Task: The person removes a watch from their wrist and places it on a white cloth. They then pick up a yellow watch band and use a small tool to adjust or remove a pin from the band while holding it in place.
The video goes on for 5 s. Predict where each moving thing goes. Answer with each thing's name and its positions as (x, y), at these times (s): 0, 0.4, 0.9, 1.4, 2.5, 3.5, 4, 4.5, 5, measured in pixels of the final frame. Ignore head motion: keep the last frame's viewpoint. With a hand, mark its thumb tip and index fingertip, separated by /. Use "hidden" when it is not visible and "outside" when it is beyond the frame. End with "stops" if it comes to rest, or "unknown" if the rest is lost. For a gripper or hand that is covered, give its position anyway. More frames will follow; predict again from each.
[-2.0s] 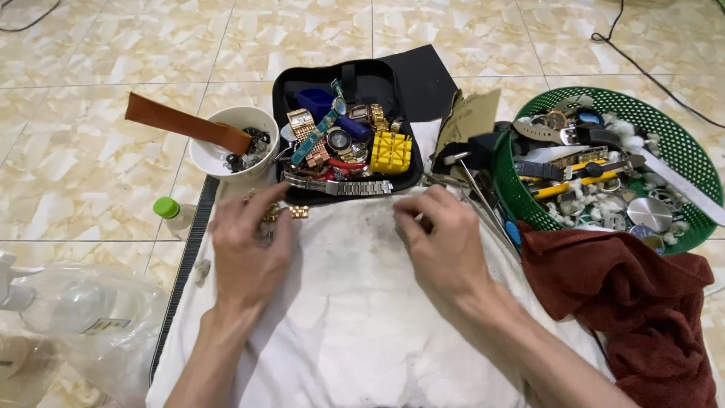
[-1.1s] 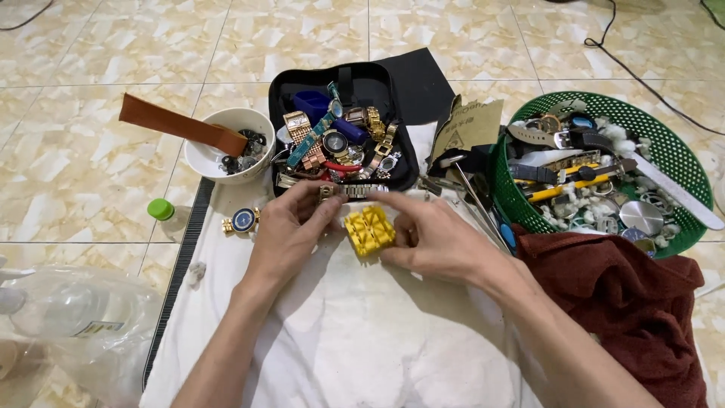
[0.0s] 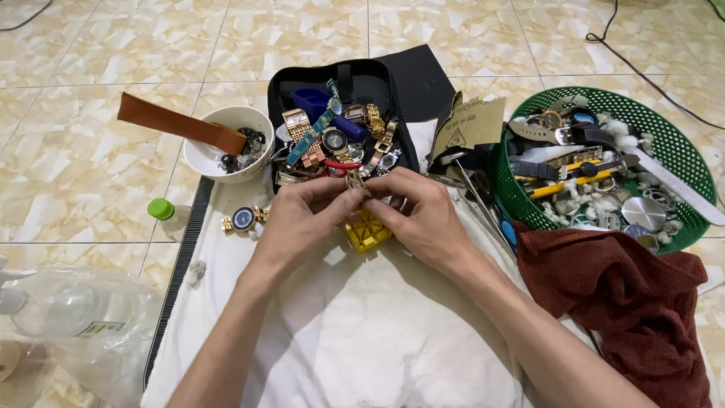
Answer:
yellow plastic watch band holder: (367, 232) (367, 232) (367, 232) (367, 232) (367, 232) (367, 232) (366, 237) (364, 227) (378, 212)
thin metal link watch band: (356, 181) (357, 187) (357, 196) (356, 195) (357, 227) (361, 232) (360, 234) (360, 222) (374, 205)
left hand: (359, 192)/(360, 184) (359, 197)/(363, 187) (354, 210)/(361, 201) (351, 202)/(360, 209) (337, 230)/(339, 229) (345, 250)/(340, 244) (348, 260)/(338, 247) (343, 244)/(338, 228) (359, 213)/(357, 199)
right hand: (370, 203)/(361, 190) (364, 200)/(361, 186) (368, 202)/(368, 185) (376, 213)/(360, 183) (384, 217)/(374, 204) (385, 227)/(377, 215) (386, 228)/(378, 218) (383, 227)/(379, 211) (402, 211)/(397, 195)

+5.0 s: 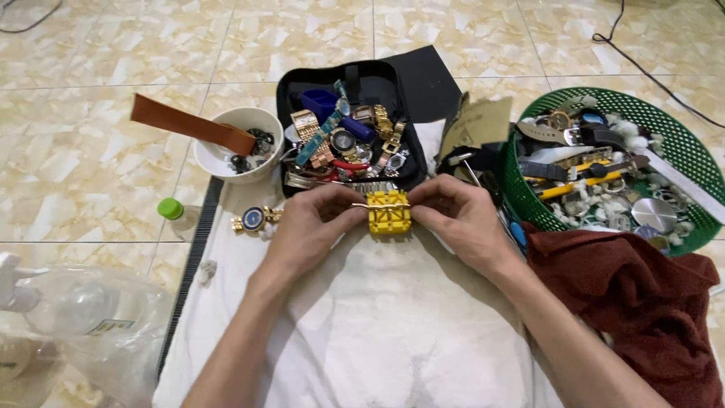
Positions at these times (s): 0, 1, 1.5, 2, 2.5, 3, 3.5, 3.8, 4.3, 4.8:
left hand: (369, 214)/(367, 200) (366, 206)/(369, 200) (373, 201)/(372, 201) (372, 215)/(371, 201) (372, 219)/(372, 205) (373, 216)/(373, 204) (384, 217)/(372, 196) (374, 202)/(368, 202) (368, 216)/(360, 218) (361, 222)/(355, 223)
right hand: (412, 212)/(406, 196) (422, 202)/(412, 189) (420, 203)/(416, 194) (417, 207)/(416, 189) (415, 208)/(417, 194) (417, 208)/(418, 193) (414, 209)/(414, 189) (421, 197)/(419, 190) (417, 203)/(415, 195) (418, 206)/(412, 198)

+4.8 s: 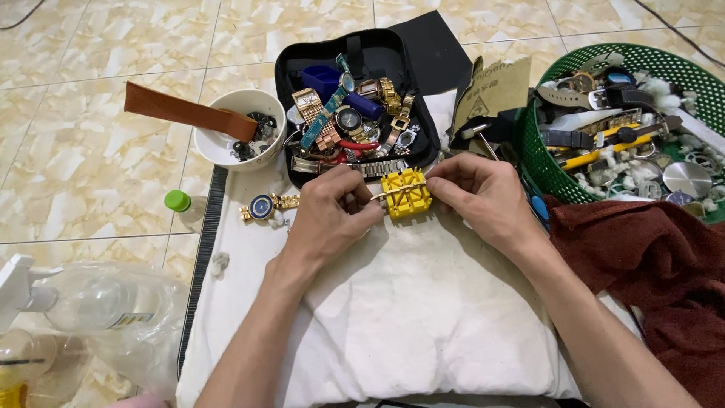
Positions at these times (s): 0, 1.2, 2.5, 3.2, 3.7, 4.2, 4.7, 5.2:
thin metal link watch band: (400, 189) (424, 186) (419, 186) (408, 188) (406, 189) (409, 189) (413, 187) (417, 186)
small metal hammer with white tip: (486, 146) (486, 146) (486, 146) (486, 146) (468, 130) (483, 145) (503, 164) (483, 219)
left hand: (374, 204)/(367, 206) (429, 212)/(429, 186) (426, 213)/(421, 186) (424, 211)/(413, 176) (422, 193)/(411, 184) (407, 188)/(407, 185) stops
right hand: (434, 184)/(427, 176) (460, 178)/(451, 169) (475, 162)/(478, 152) (475, 165)/(483, 154) (471, 159)/(483, 151) (487, 155)/(490, 148) (488, 164)/(467, 160) (457, 192)/(431, 165)

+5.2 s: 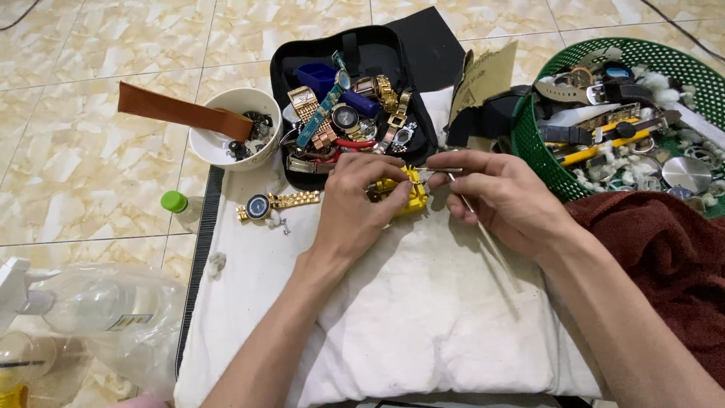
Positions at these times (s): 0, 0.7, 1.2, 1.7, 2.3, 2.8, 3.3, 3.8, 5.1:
small metal hammer with white tip: (476, 218) (484, 210) (479, 201) (478, 197) (474, 196) (474, 195) (467, 173) (464, 173) (476, 164)
small metal pin punch: (436, 170) (428, 170) (429, 167) (426, 167) (422, 171) (420, 170) (412, 167) (415, 168) (414, 162)
left hand: (407, 183)/(407, 181) (411, 183)/(407, 184) (409, 182)/(405, 184) (409, 183)/(407, 186) (410, 183)/(408, 185) (410, 183)/(408, 186) (412, 183)/(410, 183) (420, 177)/(426, 173) (390, 161)/(421, 140)
right hand: (454, 189)/(428, 163) (455, 155)/(459, 147) (441, 159)/(453, 155) (439, 153)/(446, 146) (429, 161)/(438, 149) (430, 163)/(437, 150) (419, 164)/(421, 148) (422, 169)/(424, 157) (424, 163)/(429, 150)

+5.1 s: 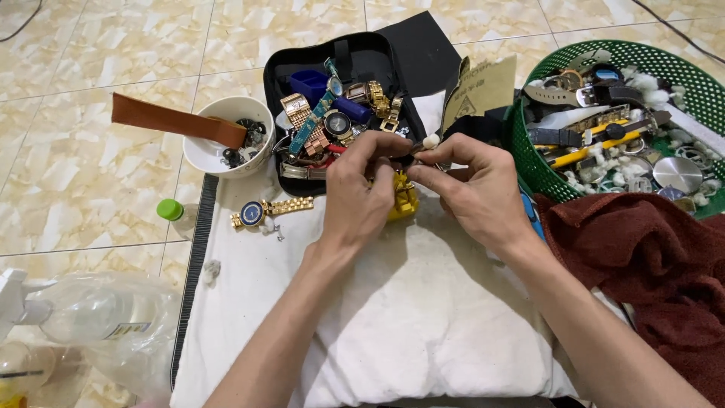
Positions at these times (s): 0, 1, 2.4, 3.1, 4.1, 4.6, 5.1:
small metal hammer with white tip: (451, 171) (450, 173) (451, 169) (451, 170) (457, 164) (456, 168) (474, 169)
small metal pin punch: (403, 167) (401, 169) (403, 165) (405, 164) (415, 158) (416, 162) (416, 166)
left hand: (380, 166)/(409, 145) (370, 180)/(398, 146) (373, 162)/(396, 142) (381, 161)/(401, 142) (414, 179)/(421, 164) (410, 173)/(414, 171) (412, 182)/(412, 179)
right hand: (413, 167)/(418, 155) (415, 165)/(420, 154) (413, 165)/(416, 154) (414, 164)/(417, 153) (412, 159)/(417, 148) (464, 185)/(441, 136) (474, 177)/(457, 158)

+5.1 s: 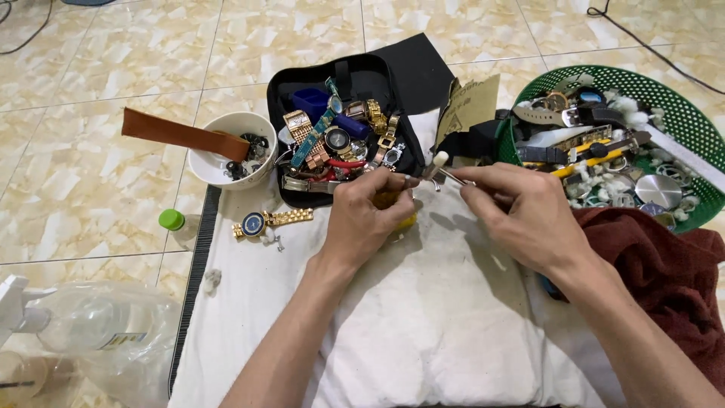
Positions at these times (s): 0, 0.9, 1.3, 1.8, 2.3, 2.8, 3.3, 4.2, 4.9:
small metal hammer with white tip: (467, 185) (473, 192) (475, 189) (473, 175) (464, 193) (482, 171) (466, 197) (470, 185) (463, 194)
right hand: (467, 192)/(450, 174) (497, 198)/(474, 192) (500, 194)/(482, 192) (494, 193)/(480, 185) (485, 222)/(478, 201) (507, 205)/(503, 182) (482, 224)/(475, 202) (495, 220)/(487, 203) (486, 225)/(475, 207)

